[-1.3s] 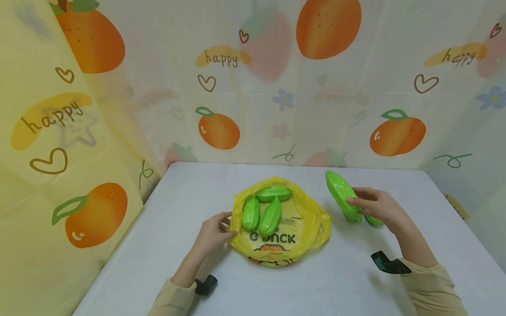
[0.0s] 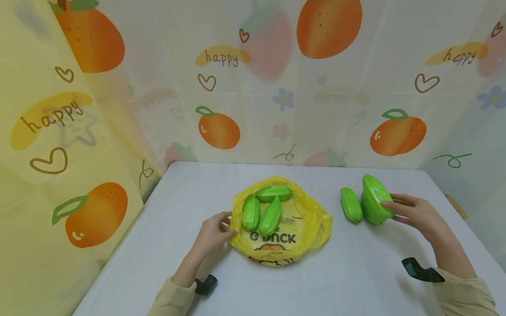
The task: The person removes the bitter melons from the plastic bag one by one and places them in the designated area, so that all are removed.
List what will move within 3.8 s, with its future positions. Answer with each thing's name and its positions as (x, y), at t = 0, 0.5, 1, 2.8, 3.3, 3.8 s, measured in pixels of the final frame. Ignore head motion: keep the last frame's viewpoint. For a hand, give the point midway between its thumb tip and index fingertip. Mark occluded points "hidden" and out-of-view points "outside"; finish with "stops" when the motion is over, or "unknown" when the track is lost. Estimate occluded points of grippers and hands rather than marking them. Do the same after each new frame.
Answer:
green toy bitter melon: (379, 196) (389, 199) (398, 204) hidden (395, 209) (395, 209)
right hand: (380, 198) (391, 203) (400, 206) unknown

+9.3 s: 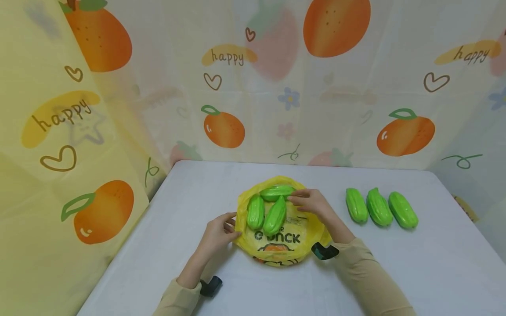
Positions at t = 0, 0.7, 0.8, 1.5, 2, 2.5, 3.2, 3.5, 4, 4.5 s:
green toy bitter melon: (275, 216) (275, 216) (274, 216) (273, 218) (273, 221) (273, 222) (280, 216) (283, 215) (290, 215) (299, 215)
right hand: (286, 196) (276, 207) (276, 208) (271, 211) (269, 214) (270, 213) (278, 207) (281, 205) (288, 204) (297, 204)

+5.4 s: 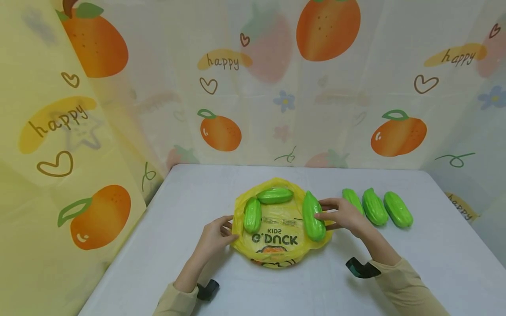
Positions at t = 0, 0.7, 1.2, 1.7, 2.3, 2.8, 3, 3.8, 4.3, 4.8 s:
green toy bitter melon: (314, 217) (326, 222) (335, 227) (346, 233) (356, 240) (360, 242) stops
right hand: (310, 208) (321, 214) (332, 219) (342, 224) (353, 229) (358, 231) (359, 231) (364, 222) (354, 205) (330, 194)

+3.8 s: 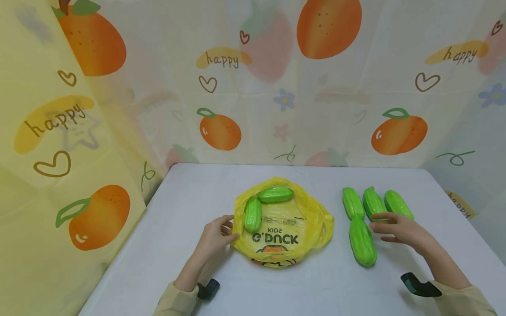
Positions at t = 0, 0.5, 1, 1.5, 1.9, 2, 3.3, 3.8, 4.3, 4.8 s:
right hand: (365, 221) (355, 204) (331, 193) (309, 189) (290, 191) (287, 192) (254, 209) (251, 212) stops

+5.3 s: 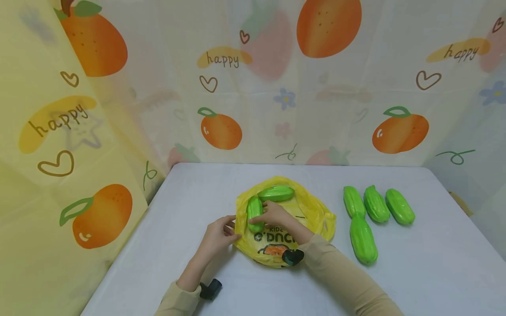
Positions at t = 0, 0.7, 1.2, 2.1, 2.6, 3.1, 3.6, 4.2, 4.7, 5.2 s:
green toy bitter melon: (255, 215) (258, 215) (264, 215) (276, 212) (281, 209) (291, 207) (304, 205) (320, 206) (337, 204) (351, 204)
right hand: (252, 212) (256, 214) (261, 214) (274, 210) (279, 207) (289, 205) (301, 203) (317, 204) (334, 203) (350, 204)

